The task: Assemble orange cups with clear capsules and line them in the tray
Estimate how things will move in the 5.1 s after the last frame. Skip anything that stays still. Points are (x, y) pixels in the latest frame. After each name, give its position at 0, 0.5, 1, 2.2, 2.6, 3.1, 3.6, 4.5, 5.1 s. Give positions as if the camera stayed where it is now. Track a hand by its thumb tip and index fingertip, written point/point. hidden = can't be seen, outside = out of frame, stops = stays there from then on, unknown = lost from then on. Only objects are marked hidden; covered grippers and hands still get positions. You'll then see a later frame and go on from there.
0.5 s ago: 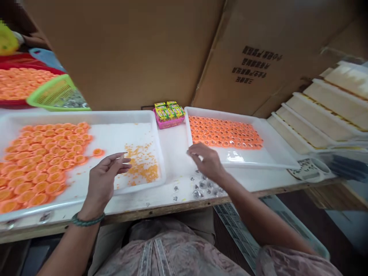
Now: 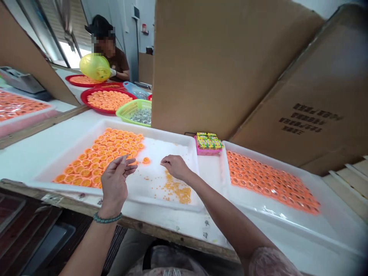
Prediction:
orange cup: (147, 161) (149, 163) (169, 173) (181, 183) stops
clear capsule: hidden hidden hidden hidden hidden (191, 184) (183, 182) (181, 182) hidden
small pale scoop stick: (217, 185) (200, 182) (182, 179) (208, 217) (201, 204) (192, 185) (193, 189) (194, 196) (195, 194)
left hand: (128, 160)/(129, 157) (127, 162)/(128, 160) (165, 171)/(170, 168) (179, 177)/(183, 179) (180, 179)/(183, 178) (183, 181)/(185, 181) (187, 189)/(189, 185) stops
right hand: (163, 163)/(161, 165) (149, 166)/(147, 163) (169, 177)/(168, 170) (218, 231)/(205, 223) (214, 221)/(207, 215) (192, 185)/(190, 183) (187, 183)/(186, 183) (184, 192)/(180, 182) (185, 193)/(181, 182)

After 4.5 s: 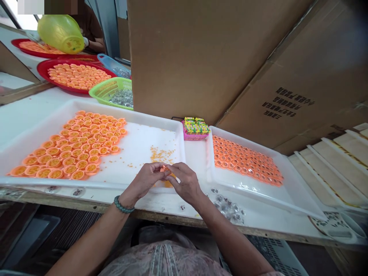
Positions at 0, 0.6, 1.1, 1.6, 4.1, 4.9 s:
left hand: (171, 172)/(173, 169) (172, 172)/(172, 170) (171, 173)/(172, 167) (172, 177)/(167, 162) (184, 170)/(181, 169) (78, 184)/(86, 181)
right hand: (168, 176)/(163, 167) (169, 177)/(165, 167) (168, 175)/(165, 167) (168, 170)/(167, 167) (269, 161)/(267, 158) (112, 154)/(112, 149)

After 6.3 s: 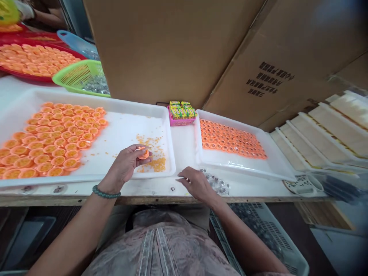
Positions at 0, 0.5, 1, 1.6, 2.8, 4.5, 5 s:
orange cup: (143, 153) (144, 152) (145, 152) (145, 153) (145, 152) (162, 150) (188, 150)
clear capsule: (173, 189) (173, 189) (178, 182) (170, 149) (148, 151) (162, 151) hidden
small pale scoop stick: (180, 178) (177, 186) hidden hidden hidden hidden hidden
left hand: (148, 149)/(147, 148) (147, 148)/(145, 148) (144, 146)/(146, 148) (145, 147)/(145, 148) (151, 153)/(153, 147) (158, 159)/(151, 143) (155, 156)/(152, 149)
right hand: (180, 178)/(178, 178) (175, 191)/(174, 188) (178, 181)/(177, 178) (162, 149)/(164, 145) (151, 157)/(146, 148) (165, 148)/(167, 146) unknown

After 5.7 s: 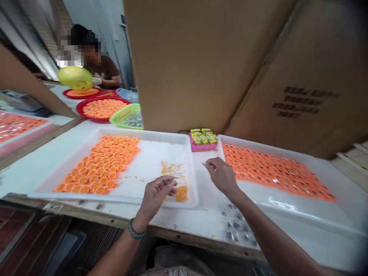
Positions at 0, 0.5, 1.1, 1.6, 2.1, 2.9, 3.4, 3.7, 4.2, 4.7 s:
orange cup: hidden (117, 168) (133, 175) (157, 174) (158, 173) (159, 178) stops
small pale scoop stick: (204, 164) hidden hidden (171, 174) (177, 173) (189, 171) hidden hidden hidden (201, 178)
left hand: (174, 183)/(175, 179) (117, 189)/(124, 186) (128, 171)/(136, 168) (156, 169)/(158, 170) (157, 169)/(159, 170) (163, 174)/(160, 173) (162, 172)/(162, 174) (160, 172)/(159, 173) (161, 173)/(163, 174) (164, 176)/(163, 174)
right hand: (205, 164)/(205, 165) (117, 171)/(118, 168) (136, 178)/(130, 172) (174, 178)/(168, 176) (177, 185)/(174, 189) (190, 173)/(189, 174) (179, 185)/(177, 188) (177, 185)/(176, 187) (165, 176)/(159, 177) (202, 181)/(200, 184)

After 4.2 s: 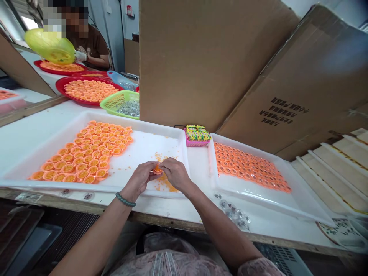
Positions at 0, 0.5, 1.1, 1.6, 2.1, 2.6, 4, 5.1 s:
orange cup: (157, 169) (161, 169) (166, 172) (165, 171) (165, 170) (165, 169) (154, 162) (153, 157)
clear capsule: hidden hidden hidden hidden hidden (202, 185) (166, 162) (155, 158)
left hand: (160, 163)/(161, 165) (162, 167)/(160, 165) (162, 166)/(161, 165) (162, 166)/(160, 165) (161, 166)/(160, 164) (162, 166)/(160, 165) (157, 161)/(159, 159) (154, 161)/(155, 154)
right hand: (163, 167)/(157, 168) (198, 173)/(196, 176) (214, 201)/(209, 202) (213, 198)/(207, 197) (218, 205)/(212, 203) (198, 183)/(196, 178) (166, 163)/(166, 159) (155, 158)/(157, 156)

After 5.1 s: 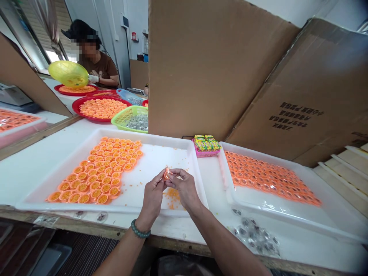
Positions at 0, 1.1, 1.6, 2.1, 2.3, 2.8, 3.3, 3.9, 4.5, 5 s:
orange cup: (168, 176) (176, 184) (246, 184) (243, 188) stops
orange cup: hidden hidden hidden hidden hidden (113, 192) (152, 178) (177, 182) (181, 182) (182, 182)
clear capsule: (168, 174) (178, 182) hidden hidden hidden hidden hidden hidden hidden hidden
left hand: (167, 178)/(167, 169) (179, 181)/(172, 170) (179, 184)/(175, 181) (184, 186)/(179, 183) (175, 180)/(177, 182) (142, 208)/(148, 213) (131, 174)/(133, 169) (173, 179)/(177, 172) (181, 183)/(183, 178) (191, 183)/(184, 173)
right hand: (168, 174)/(169, 172) (180, 180)/(178, 180) (246, 179)/(249, 187) (246, 180)/(245, 184) (201, 168)/(197, 168) (115, 199)/(109, 191) (155, 183)/(149, 179) (182, 185)/(174, 174) (238, 204)/(233, 200) (243, 218)/(237, 215)

